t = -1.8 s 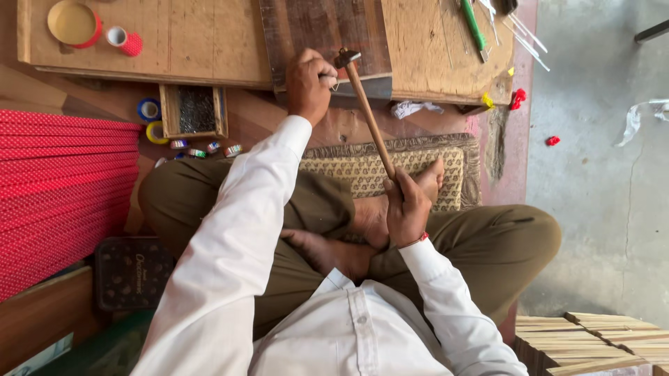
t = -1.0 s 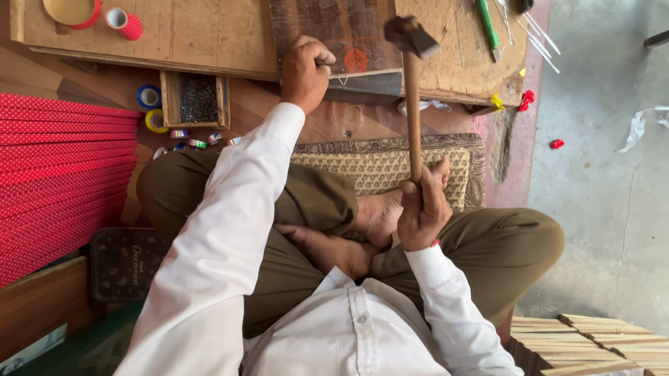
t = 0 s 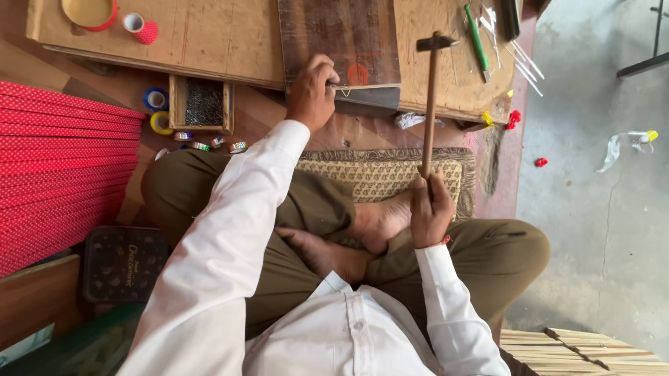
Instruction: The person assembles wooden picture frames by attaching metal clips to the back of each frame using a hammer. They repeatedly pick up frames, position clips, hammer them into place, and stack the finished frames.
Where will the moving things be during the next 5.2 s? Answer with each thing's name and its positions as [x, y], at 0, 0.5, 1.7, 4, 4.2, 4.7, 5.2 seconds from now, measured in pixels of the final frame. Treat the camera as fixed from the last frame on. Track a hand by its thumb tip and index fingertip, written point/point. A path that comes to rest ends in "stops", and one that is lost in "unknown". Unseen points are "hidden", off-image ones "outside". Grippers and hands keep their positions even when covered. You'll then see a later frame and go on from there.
wooden-handled hammer: [431, 113] [419, 124] [424, 131] [411, 170] stops
wooden picture frame with dark, orange-stamped back: [340, 38] [331, 9] outside hidden outside hidden hidden
wooden picture frame with black-stamped back: hidden hidden hidden outside [667, 115] [380, 62] [337, 92]
left hand: [332, 88]/[332, 82] [340, 90]/[338, 89] outside [320, 151]/[319, 140] [347, 116]/[346, 103] outside/[306, 2] [285, 75]/[284, 66]
right hand: [418, 182]/[418, 172] [406, 168]/[400, 172] [413, 178]/[410, 172] outside outside [416, 155]/[423, 141] [396, 87]/[408, 54]

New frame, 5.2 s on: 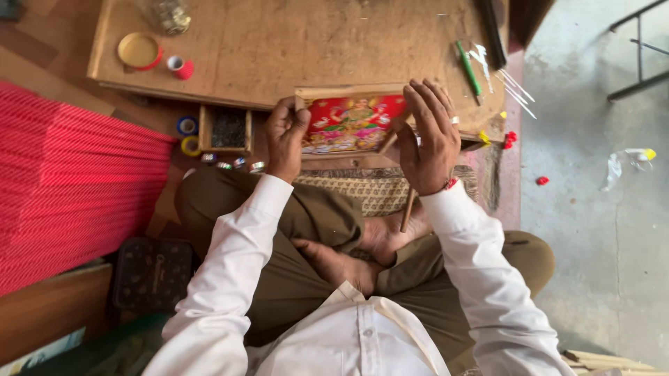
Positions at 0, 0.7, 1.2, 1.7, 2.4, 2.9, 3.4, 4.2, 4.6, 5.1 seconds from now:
wooden picture frame with black-stamped back: [350, 123] [348, 130] [347, 129] [349, 126] [349, 126] [349, 127] [347, 125] [357, 121] [370, 126] [376, 128]
clear plastic jar of clips: [167, 14] hidden hidden [203, 30] [191, 24] hidden hidden [147, 16] stops
left hand: [306, 111]/[305, 103] [183, 76]/[176, 67] unknown
right hand: [400, 118]/[409, 92] [389, 115]/[386, 103] [380, 120]/[385, 108] [386, 117]/[386, 105] [388, 116]/[385, 104] [388, 119]/[386, 106] [385, 116]/[384, 102] [375, 112]/[379, 89] [388, 91]/[394, 73] [396, 76]/[395, 72]

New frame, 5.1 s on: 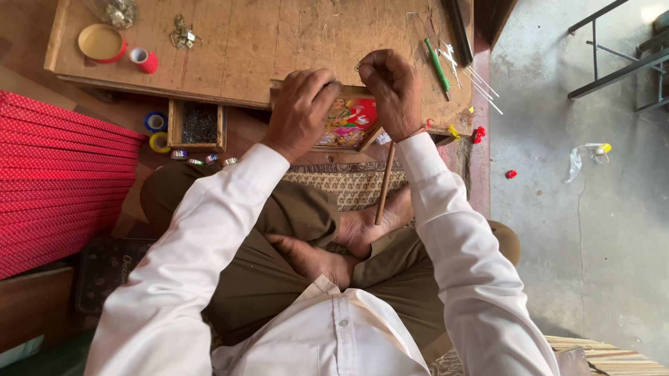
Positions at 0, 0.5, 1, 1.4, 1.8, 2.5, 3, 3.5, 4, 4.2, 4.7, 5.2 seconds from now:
wooden-handled hammer: [389, 165] [389, 165] [389, 165] [389, 165] [389, 165] [389, 165] [389, 165] [397, 149] [395, 146] [394, 143] [387, 139] [394, 140]
wooden picture frame with black-stamped back: [347, 121] [333, 117] [331, 117] [334, 113] [335, 113] [336, 116] [337, 115] [328, 59] [330, 58] [323, 71] stops
left hand: [334, 93]/[337, 82] [331, 92]/[330, 91] [331, 93]/[331, 92] [329, 81]/[333, 76] [332, 79]/[335, 74] [330, 78]/[331, 76] [330, 77]/[333, 61] [296, 35]/[299, 34] [316, 98]/[318, 101] [290, 103]/[295, 98] [201, 134]/[203, 131] [201, 132]/[201, 129]
right hand: [366, 70]/[365, 66] [365, 79]/[359, 75] [365, 82]/[357, 76] [361, 59]/[350, 61] [354, 59]/[348, 62] [352, 63]/[345, 62] [433, 95]/[429, 91] [376, 190]/[391, 167] stops

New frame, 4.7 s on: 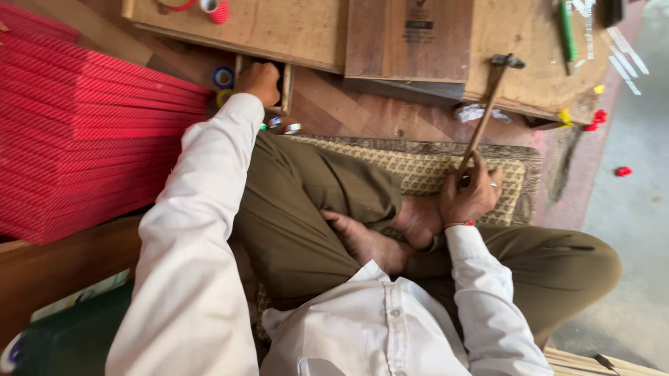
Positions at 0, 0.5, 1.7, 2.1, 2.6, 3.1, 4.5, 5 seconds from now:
wooden-handled hammer: [484, 121] [485, 120] [487, 121] [488, 120] [484, 132] [441, 134] [435, 130] [450, 129]
wooden picture frame with black-stamped back: [410, 29] [410, 29] [410, 29] [410, 29] [410, 29] [417, 39] [411, 43] [411, 41]
left hand: [268, 89]/[271, 85] [268, 86]/[269, 82] [398, 66]/[404, 60] [399, 69]/[400, 71] [401, 74]/[401, 74] [402, 77]/[403, 77] [404, 75]/[403, 75] [407, 82]/[403, 76]
right hand: [454, 170]/[473, 150] [452, 169]/[473, 150] [454, 167]/[476, 151] [457, 168]/[477, 153] [468, 165]/[460, 157] [444, 184]/[449, 178] [436, 185]/[441, 177] [439, 182]/[442, 174]

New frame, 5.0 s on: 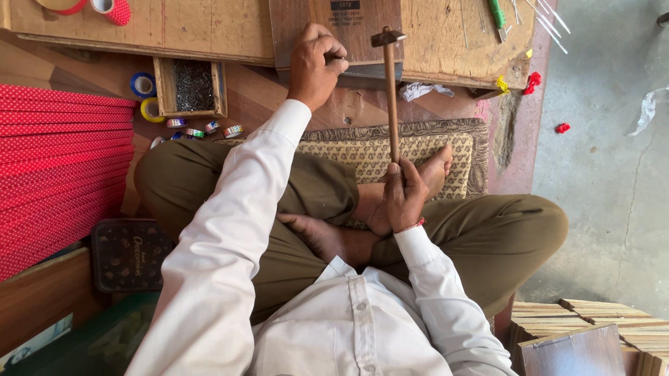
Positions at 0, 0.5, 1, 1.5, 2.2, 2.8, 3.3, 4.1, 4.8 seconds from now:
left hand: [343, 64]/[338, 59] [336, 59]/[335, 59] [323, 42]/[326, 37] [326, 34]/[330, 31] [335, 55]/[334, 56] [330, 55]/[333, 57] [337, 57]/[337, 57] [337, 58]/[338, 60] [325, 58]/[330, 42]
right hand: [391, 165]/[393, 156] [390, 163]/[389, 156] [390, 161]/[389, 153] [390, 158]/[389, 151] [389, 161]/[388, 153] [389, 161]/[388, 155] [389, 161]/[389, 153] [393, 164]/[396, 153] [398, 157]/[406, 149]

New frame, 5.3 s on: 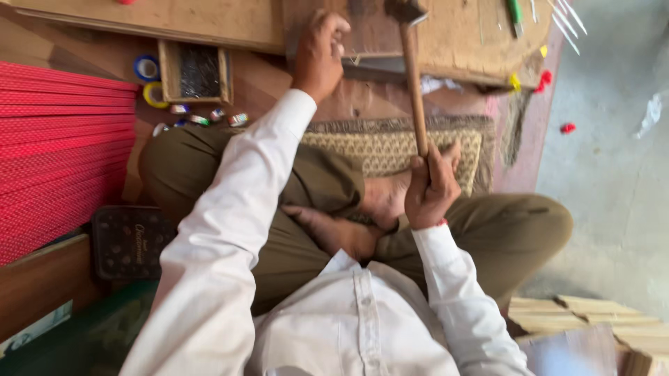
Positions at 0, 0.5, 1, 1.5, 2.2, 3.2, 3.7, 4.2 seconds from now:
wooden-handled hammer: [416, 102] [432, 106] [427, 104] [427, 100] hidden [420, 117] stops
wooden picture frame with black-stamped back: [352, 21] outside outside outside hidden hidden outside hidden
wooden picture frame with red deity print: hidden hidden hidden hidden outside outside outside [363, 67]
left hand: [336, 44]/[344, 27] [348, 58]/[352, 52] outside outside [339, 147]/[346, 135] [319, 128]/[320, 118] [368, 90]/[367, 73] outside
right hand: [416, 156]/[421, 144] [424, 144]/[410, 143] [420, 138]/[407, 136] [417, 142]/[407, 140] [429, 174]/[446, 152] [649, 367]/outside outside [408, 135]/[405, 122]

